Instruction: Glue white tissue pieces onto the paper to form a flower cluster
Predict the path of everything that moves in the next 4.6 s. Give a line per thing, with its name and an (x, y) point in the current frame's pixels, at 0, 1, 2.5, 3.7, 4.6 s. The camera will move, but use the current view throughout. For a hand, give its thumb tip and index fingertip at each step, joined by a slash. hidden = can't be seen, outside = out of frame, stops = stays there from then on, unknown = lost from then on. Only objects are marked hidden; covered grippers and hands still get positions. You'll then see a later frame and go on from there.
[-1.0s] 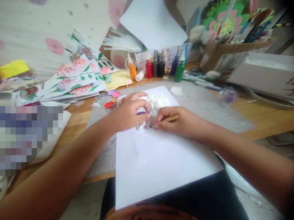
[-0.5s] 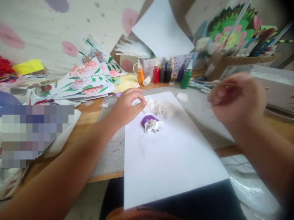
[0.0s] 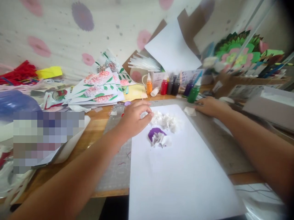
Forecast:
wooden stick tool: hidden hidden (173, 114) hidden (214, 82)
white tissue piece: (190, 111) (189, 110) (149, 140) hidden (151, 139)
left hand: (153, 114)/(151, 118) (151, 115)/(153, 117) (149, 142)/(141, 141) (153, 140)/(151, 139) (152, 121)/(146, 124)
right hand: (194, 107)/(197, 107) (189, 113)/(188, 111) (180, 91)/(168, 117) (150, 141)/(155, 143) (220, 73)/(195, 89)

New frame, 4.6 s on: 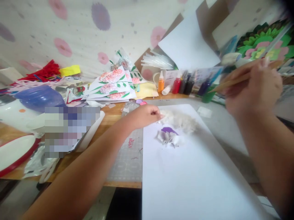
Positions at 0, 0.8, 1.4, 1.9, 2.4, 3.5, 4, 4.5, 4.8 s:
wooden stick tool: (239, 79) hidden hidden (181, 110) hidden (189, 108) (175, 115) (172, 121) (170, 121)
white tissue piece: (204, 112) (202, 111) (193, 102) (169, 108) (167, 120) (167, 125) (166, 127) (165, 129) (166, 133)
left hand: (164, 118)/(158, 122) (161, 117)/(161, 115) (163, 113)/(162, 107) (170, 111)/(165, 118) (150, 127)/(148, 125) (167, 123)/(160, 126) (166, 130)/(158, 130) (165, 131)/(159, 127) (161, 115)/(154, 116)
right hand: (248, 68)/(214, 87) (203, 114)/(206, 108) (195, 105)/(207, 105) (171, 116)/(178, 119) (170, 117)/(181, 121) (193, 91)/(178, 102) (169, 114)/(175, 120) (167, 123)/(175, 127) (165, 125)/(171, 130)

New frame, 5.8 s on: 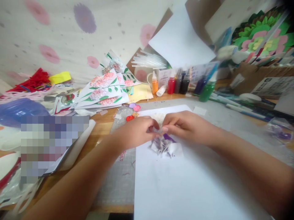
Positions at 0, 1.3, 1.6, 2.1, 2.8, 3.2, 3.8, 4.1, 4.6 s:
wooden stick tool: hidden hidden (177, 133) (167, 133) (169, 126) (168, 127) (181, 115) (193, 98) (182, 108)
white tissue piece: (160, 131) (161, 129) (162, 126) (161, 128) (163, 140) (162, 143) stops
left hand: (160, 134)/(156, 133) (160, 128)/(154, 132) (161, 126)/(157, 133) (157, 130)/(158, 133) (157, 138)/(161, 141) (157, 139)/(160, 143) (150, 128)/(150, 128) (143, 130)/(140, 120) (142, 132)/(140, 131)
right hand: (164, 128)/(172, 135) (180, 112)/(170, 114) (172, 129)/(165, 129) (169, 132)/(171, 135) (163, 119)/(172, 127) (162, 128)/(170, 134) (187, 99)/(186, 114) (203, 84)/(196, 95) (185, 100)/(183, 109)

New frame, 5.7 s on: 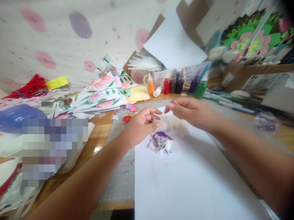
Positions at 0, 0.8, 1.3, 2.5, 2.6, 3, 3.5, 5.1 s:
wooden stick tool: hidden (178, 117) (183, 117) (181, 118) (180, 119) (178, 119) (184, 116) (178, 121)
white tissue piece: (163, 121) (173, 128) (174, 129) (180, 127) (180, 128) (175, 130) (177, 129) (172, 135)
left hand: (161, 124)/(162, 116) (166, 131)/(171, 121) (168, 128)/(171, 112) unknown
right hand: (168, 106)/(169, 114) (175, 122)/(179, 125) (181, 122)/(184, 125) (181, 124)/(182, 126) (180, 124)/(182, 126) (180, 125)/(180, 128) (183, 121)/(186, 123) (184, 129)/(179, 132)

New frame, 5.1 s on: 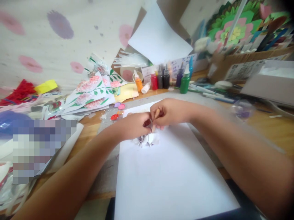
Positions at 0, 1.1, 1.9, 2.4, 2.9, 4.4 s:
white tissue piece: hidden (177, 101) (172, 97) (142, 140) (148, 143) (143, 141)
left hand: (149, 131)/(151, 127) (128, 119)/(115, 128) (130, 121)/(125, 128) (138, 152)/(136, 145) (135, 143)/(136, 146) (138, 145)/(140, 143)
right hand: (161, 123)/(157, 126) (206, 70)/(198, 86) (175, 97)/(178, 99) (150, 145)/(142, 144) (159, 140)/(151, 145) (137, 135)/(137, 137)

